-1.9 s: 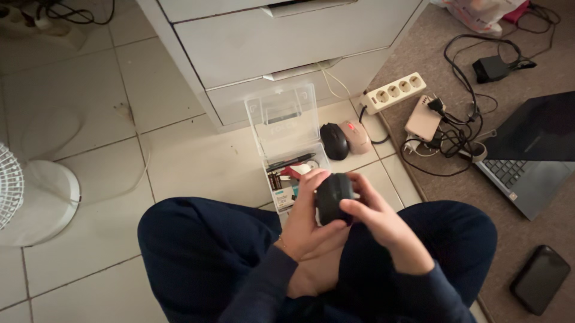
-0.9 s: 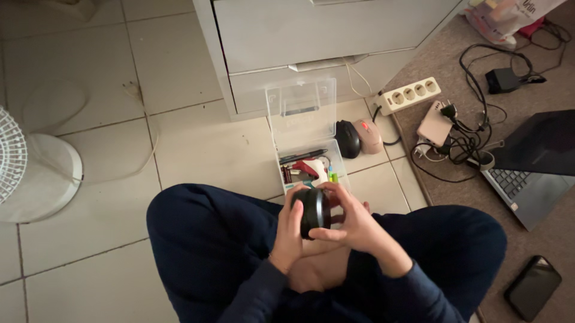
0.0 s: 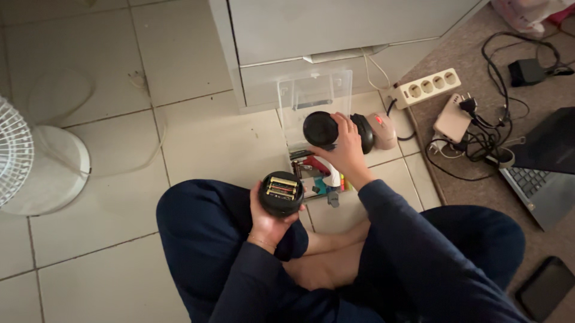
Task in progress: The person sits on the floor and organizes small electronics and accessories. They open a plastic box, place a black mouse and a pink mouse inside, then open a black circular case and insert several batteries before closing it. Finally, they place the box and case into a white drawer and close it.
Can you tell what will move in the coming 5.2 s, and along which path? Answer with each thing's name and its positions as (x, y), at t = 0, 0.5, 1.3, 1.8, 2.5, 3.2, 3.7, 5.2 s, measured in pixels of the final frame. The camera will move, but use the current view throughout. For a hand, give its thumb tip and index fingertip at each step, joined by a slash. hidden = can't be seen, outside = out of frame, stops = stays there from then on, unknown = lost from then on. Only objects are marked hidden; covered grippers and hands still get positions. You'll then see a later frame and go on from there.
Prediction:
black round battery case body: (280, 194) (278, 194) (281, 198) (283, 197) (293, 207) (284, 197) (287, 198) (283, 194)
gold and black battery: (283, 181) (280, 182) (285, 186) (286, 185) (301, 196) (336, 165) (299, 168) hidden
red and black battery: (281, 188) (278, 189) (283, 192) (284, 192) (296, 203) (286, 194) (289, 196) (303, 173)
gold and black battery: (279, 195) (276, 194) (280, 198) (282, 198) (293, 211) (284, 200) stops
red and white plastic gadget: (322, 167) (322, 167) (326, 171) (325, 159) (337, 173) stops
left hand: (257, 181)/(293, 179) (256, 181)/(291, 179) (260, 185)/(295, 184) (261, 183)/(295, 183) (276, 184)/(304, 191) (261, 183)/(294, 182) (262, 183)/(296, 178) (259, 190)/(278, 168)
right hand: (310, 149)/(334, 115) (346, 174)/(343, 165) (335, 195)/(337, 161) (338, 163)/(341, 150) (306, 214)/(297, 197) (324, 164)/(332, 156) (304, 164)/(302, 157) (304, 174)/(304, 168)

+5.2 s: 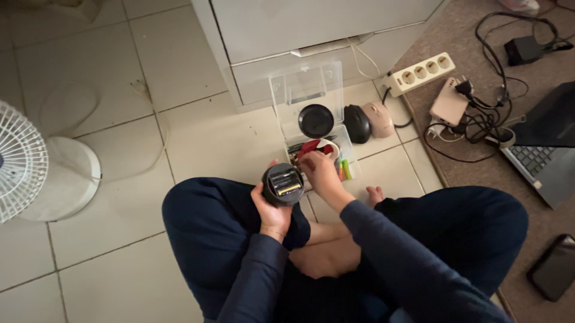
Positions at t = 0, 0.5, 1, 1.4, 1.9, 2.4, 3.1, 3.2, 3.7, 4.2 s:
black round battery case body: (282, 185) (285, 185) (287, 187) (275, 184) (277, 184) (282, 186) (289, 191) (291, 194) (289, 193) (280, 187)
gold and black battery: (287, 189) (294, 187) (299, 189) (307, 179) (304, 159) hidden hidden hidden hidden hidden
blue and white battery: hidden hidden hidden hidden hidden hidden (298, 174) (291, 179) (290, 182) (279, 177)
left hand: (258, 182)/(276, 160) (263, 182)/(277, 161) (269, 183)/(283, 165) (254, 181)/(274, 163) (253, 181)/(276, 163) (256, 181)/(279, 162) (265, 181)/(290, 171) (267, 182)/(292, 175) (267, 183)/(294, 177) (255, 179)/(286, 169)
right hand: (301, 165)/(302, 159) (292, 196)/(296, 178) (294, 198)/(294, 179) (294, 183)/(294, 176) (312, 160)/(307, 156) (328, 175)/(330, 173) (297, 177)/(290, 164) (292, 180)/(285, 172) (297, 198)/(283, 186) (340, 165)/(338, 156)

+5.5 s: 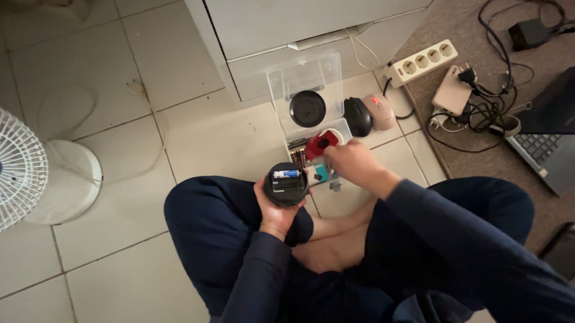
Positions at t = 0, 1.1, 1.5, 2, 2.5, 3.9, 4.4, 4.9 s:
black round battery case body: (286, 184) (296, 194) (297, 193) (293, 187) (295, 188) (303, 192) stops
blue and white battery: (286, 174) (297, 183) (299, 183) (294, 177) (297, 178) (307, 183) (301, 181) (306, 181)
blue and white battery: hidden hidden hidden hidden hidden (333, 154) (311, 172) (322, 171)
left hand: (262, 176)/(292, 167) (278, 177)/(311, 175) (277, 177)/(309, 175) (271, 177)/(301, 169) (273, 175)/(303, 170) (282, 175)/(315, 175) stops
right hand: (333, 161)/(330, 158) (308, 199)/(304, 190) (305, 200)/(306, 192) (347, 151)/(343, 144) (339, 167)/(341, 166) (333, 160)/(333, 149) (311, 178)/(311, 167) (336, 170)/(324, 169)

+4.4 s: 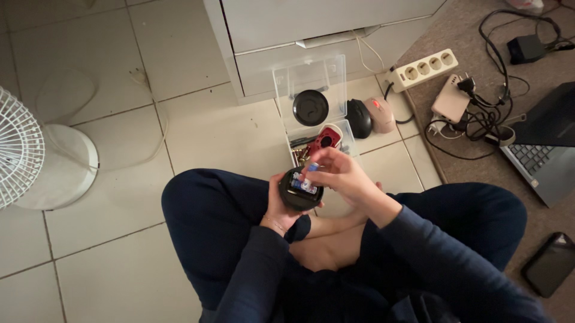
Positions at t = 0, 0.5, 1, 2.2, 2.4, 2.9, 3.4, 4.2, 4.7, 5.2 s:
black round battery case body: (300, 189) (301, 187) (302, 188) (297, 187) (293, 183) (292, 175) (318, 191) (328, 200) (332, 200) (333, 199)
black round lid with loop: (310, 108) (310, 108) (310, 108) (310, 108) (310, 108) (324, 125) (346, 188) (348, 199) stops
blue and white battery: (300, 177) (305, 177) (306, 178) (296, 173) (295, 172) (297, 165) hidden hidden hidden hidden
blue and white battery: (304, 186) (304, 185) (304, 185) (296, 180) (295, 179) (300, 173) hidden hidden hidden hidden
blue and white battery: (312, 168) (322, 168) (332, 177) (296, 189) (295, 187) (303, 180) hidden hidden hidden hidden
left hand: (282, 170)/(313, 174) (282, 171)/(313, 173) (282, 170)/(312, 174) (277, 174)/(302, 169) (270, 173)/(301, 165) (278, 170)/(285, 158) (305, 170)/(323, 181) (319, 173)/(340, 188) (326, 174)/(338, 180) (323, 172)/(343, 185)
right hand: (311, 174)/(312, 163) (336, 168)/(324, 166) (338, 172)/(323, 154) (302, 198)/(292, 178) (311, 128)/(331, 94) (322, 151)/(331, 98) (345, 215)/(352, 153) (350, 227)/(340, 170) stops

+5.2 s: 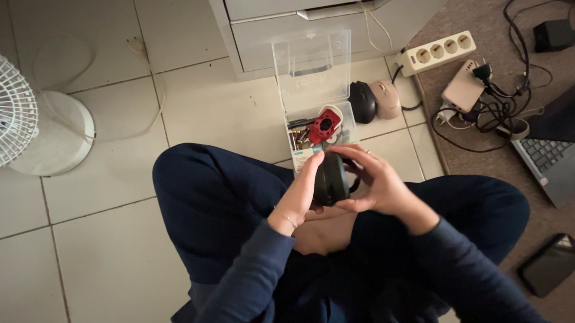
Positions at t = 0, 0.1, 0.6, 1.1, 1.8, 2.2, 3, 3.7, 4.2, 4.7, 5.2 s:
black round battery case body: (323, 179) (323, 179) (307, 162) (305, 167) (310, 172) (316, 177) (324, 181) stops
black round lid with loop: (339, 178) (346, 174) (368, 157) (392, 159) (374, 174) (372, 177) (347, 183) (344, 180) (354, 176) (341, 178) (339, 177)
left hand: (314, 150)/(336, 165) (315, 147)/(340, 169) (286, 138)/(326, 151) (284, 151)/(317, 152) (309, 193)/(308, 138) (323, 194)/(315, 141) (333, 185)/(328, 148) (324, 162)/(331, 152) (313, 156)/(323, 150) (319, 159)/(327, 152) (319, 155)/(330, 160)
right hand: (339, 205)/(333, 149) (346, 202)/(337, 147) (400, 147)/(354, 139) (437, 146)/(366, 133) (405, 206)/(377, 137) (361, 219)/(377, 146) (340, 209)/(345, 171) (342, 209)/(344, 157) (350, 207)/(353, 153) (339, 205)/(339, 153) (336, 208)/(335, 151)

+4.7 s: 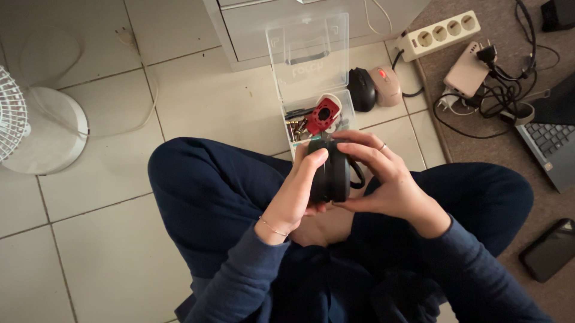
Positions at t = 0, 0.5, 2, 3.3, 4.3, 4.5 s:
black round battery case body: (321, 171) (320, 171) (331, 176) (347, 188) (334, 172) (332, 174)
black round lid with loop: (341, 171) (339, 170) (395, 170) (379, 187) (357, 170) (356, 173)
left hand: (318, 151)/(326, 143) (318, 147)/(330, 151) (344, 208)/(329, 137) (366, 235)/(347, 159) (327, 156)/(332, 140) (325, 157)/(330, 143)
right hand: (338, 199)/(338, 145) (336, 201)/(334, 142) (395, 216)/(393, 126) (370, 229)/(364, 146) (354, 198)/(357, 132) (357, 217)/(347, 138)

